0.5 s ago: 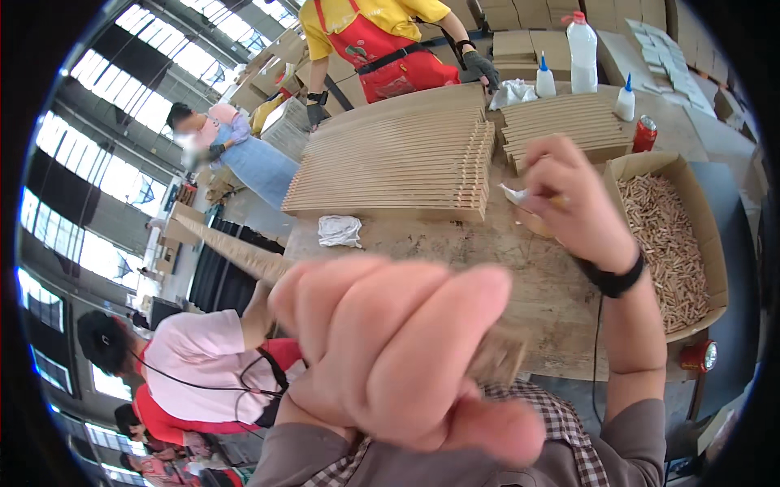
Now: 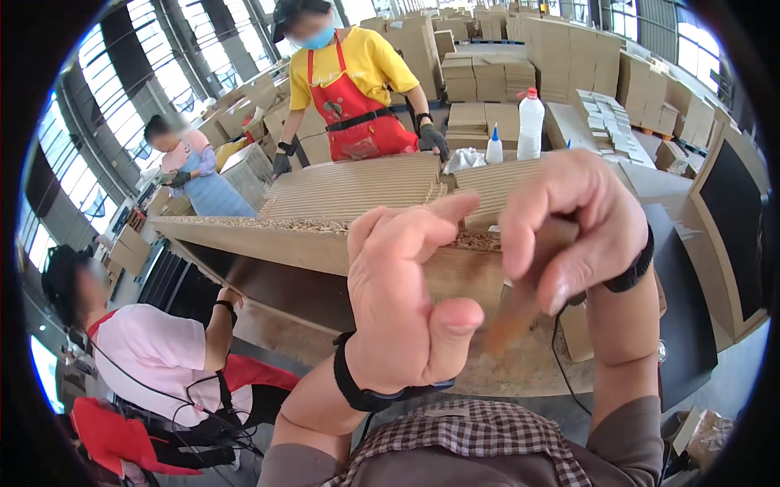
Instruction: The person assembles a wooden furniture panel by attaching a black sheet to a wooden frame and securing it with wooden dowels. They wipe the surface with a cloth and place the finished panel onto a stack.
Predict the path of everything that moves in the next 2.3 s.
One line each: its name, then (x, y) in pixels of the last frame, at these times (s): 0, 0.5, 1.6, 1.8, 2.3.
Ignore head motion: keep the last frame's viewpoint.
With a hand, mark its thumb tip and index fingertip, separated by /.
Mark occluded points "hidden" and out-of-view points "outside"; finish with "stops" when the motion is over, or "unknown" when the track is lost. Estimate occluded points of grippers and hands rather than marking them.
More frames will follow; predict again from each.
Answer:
wooden framed panel with black sheet: (319, 270) (300, 264) hidden hidden (374, 431)
tan edge banding strip: (522, 298) (474, 287) hidden hidden (451, 379)
left hand: (484, 314)/(438, 221) (470, 261)/(463, 218) (408, 467)/(380, 377) (392, 471)/(356, 377) outside/(350, 351)
right hand: (555, 327)/(523, 261) (485, 214)/(457, 216) (485, 416)/(485, 396) (470, 426)/(472, 408) (466, 389)/(472, 392)

